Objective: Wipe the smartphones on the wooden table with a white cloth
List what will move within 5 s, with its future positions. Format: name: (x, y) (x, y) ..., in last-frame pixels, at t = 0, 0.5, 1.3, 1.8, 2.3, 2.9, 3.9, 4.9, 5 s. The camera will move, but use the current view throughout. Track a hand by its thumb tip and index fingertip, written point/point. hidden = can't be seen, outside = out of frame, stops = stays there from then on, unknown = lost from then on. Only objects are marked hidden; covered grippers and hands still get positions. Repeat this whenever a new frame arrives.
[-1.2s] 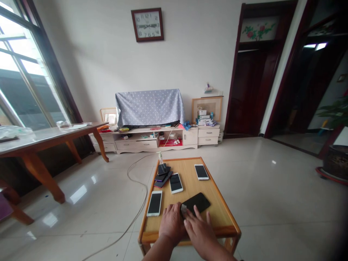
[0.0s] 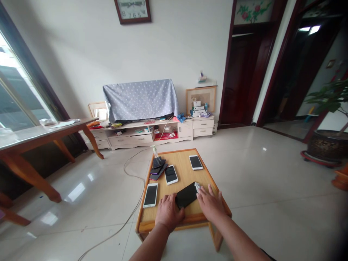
small white cloth: (197, 186) (195, 186) (181, 195) (188, 197) (190, 186) (187, 195) (180, 197) (189, 186) (180, 193)
left hand: (181, 210)/(177, 196) (181, 210)/(177, 196) (180, 210)/(178, 198) (180, 210)/(177, 198) (179, 210)/(176, 196) (182, 209)/(177, 194) (179, 207)/(176, 194) (179, 209)/(172, 190) (177, 207)/(171, 190)
right hand: (197, 196)/(196, 190) (193, 196)/(192, 190) (187, 198)/(186, 199) (192, 191)/(191, 185) (185, 197)/(189, 189) (191, 201)/(187, 191) (183, 201)/(179, 198) (187, 192)/(187, 187) (182, 197)/(180, 192)

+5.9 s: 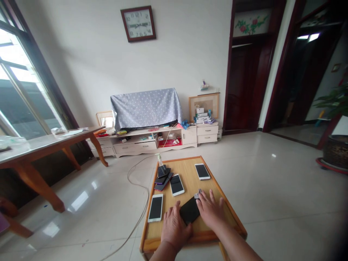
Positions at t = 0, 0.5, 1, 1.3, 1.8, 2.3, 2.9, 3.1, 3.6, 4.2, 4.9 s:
small white cloth: (197, 195) (198, 198) (193, 198) (185, 204) (184, 210) (186, 215) (201, 203) (187, 217) (189, 215) (184, 214) (193, 199)
right hand: (196, 201)/(196, 195) (197, 205)/(196, 198) (193, 204)/(192, 197) (189, 209)/(185, 202) (189, 217)/(185, 209) (192, 221)/(186, 214) (202, 210)/(200, 204) (192, 224)/(187, 215) (193, 221)/(190, 212) (188, 220)/(184, 213) (194, 205)/(193, 198)

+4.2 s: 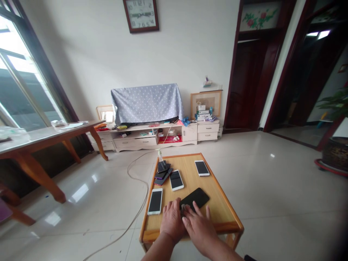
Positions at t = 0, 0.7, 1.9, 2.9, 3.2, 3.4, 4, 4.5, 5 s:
small white cloth: (183, 208) (192, 194) (185, 211) (191, 208) (192, 194) (193, 204) (194, 204) (197, 202) (200, 198)
right hand: (187, 214)/(183, 207) (194, 200)/(192, 193) (189, 218)/(183, 211) (193, 211)/(188, 209) (194, 202)/(191, 197) (195, 209)/(191, 206) (194, 209)/(192, 206) (197, 206)/(195, 205) (200, 202)/(199, 202)

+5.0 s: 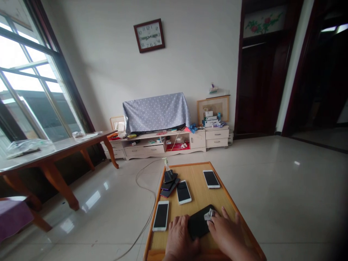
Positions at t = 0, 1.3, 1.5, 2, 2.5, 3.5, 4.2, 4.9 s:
small white cloth: (209, 215) (201, 207) (210, 216) (206, 224) (196, 230) (194, 225) (193, 219) (192, 217)
right hand: (210, 221)/(208, 220) (204, 219)/(203, 211) (210, 226)/(209, 222) (208, 234)/(205, 228) (198, 233)/(194, 234) (191, 234)/(192, 226) (195, 225)/(195, 216) (188, 232)/(185, 223)

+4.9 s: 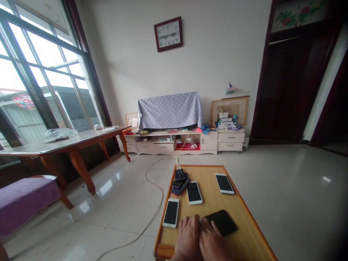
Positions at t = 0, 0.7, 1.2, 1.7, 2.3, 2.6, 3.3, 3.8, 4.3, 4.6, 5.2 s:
small white cloth: (205, 219) (203, 216) (203, 225) (202, 235) (204, 230) (216, 221) (201, 234) (201, 218) (203, 215) (205, 214) (203, 226)
left hand: (205, 239)/(200, 221) (206, 242)/(196, 213) (204, 239)/(197, 213) (204, 241)/(198, 216) (205, 244)/(200, 219) (207, 244)/(200, 219) (203, 239)/(197, 214) (206, 240)/(198, 214) (206, 241)/(198, 213) (205, 239)/(198, 215) (202, 241)/(198, 217)
right hand: (201, 233)/(197, 223) (206, 222)/(204, 213) (204, 234)/(201, 223) (204, 244)/(201, 231) (206, 241)/(205, 229) (213, 230)/(213, 224) (199, 240)/(198, 225) (204, 223)/(199, 214) (205, 222)/(202, 212) (205, 225)/(204, 215) (204, 239)/(201, 225)

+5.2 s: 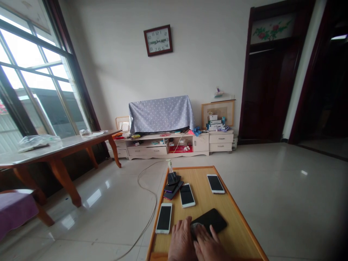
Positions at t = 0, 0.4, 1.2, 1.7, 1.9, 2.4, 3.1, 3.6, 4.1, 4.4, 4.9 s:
small white cloth: (195, 228) (207, 221) (199, 231) (196, 235) (212, 215) (201, 217) (201, 214) (205, 209) (193, 224) (199, 225) (213, 213)
right hand: (197, 241)/(194, 228) (206, 233)/(204, 223) (201, 241)/(198, 232) (194, 244)/(190, 236) (210, 222)/(209, 217) (201, 227)/(199, 222) (203, 226)/(199, 217) (209, 216)/(206, 208) (196, 241)/(187, 232) (204, 236)/(197, 231) (210, 224)/(210, 217)

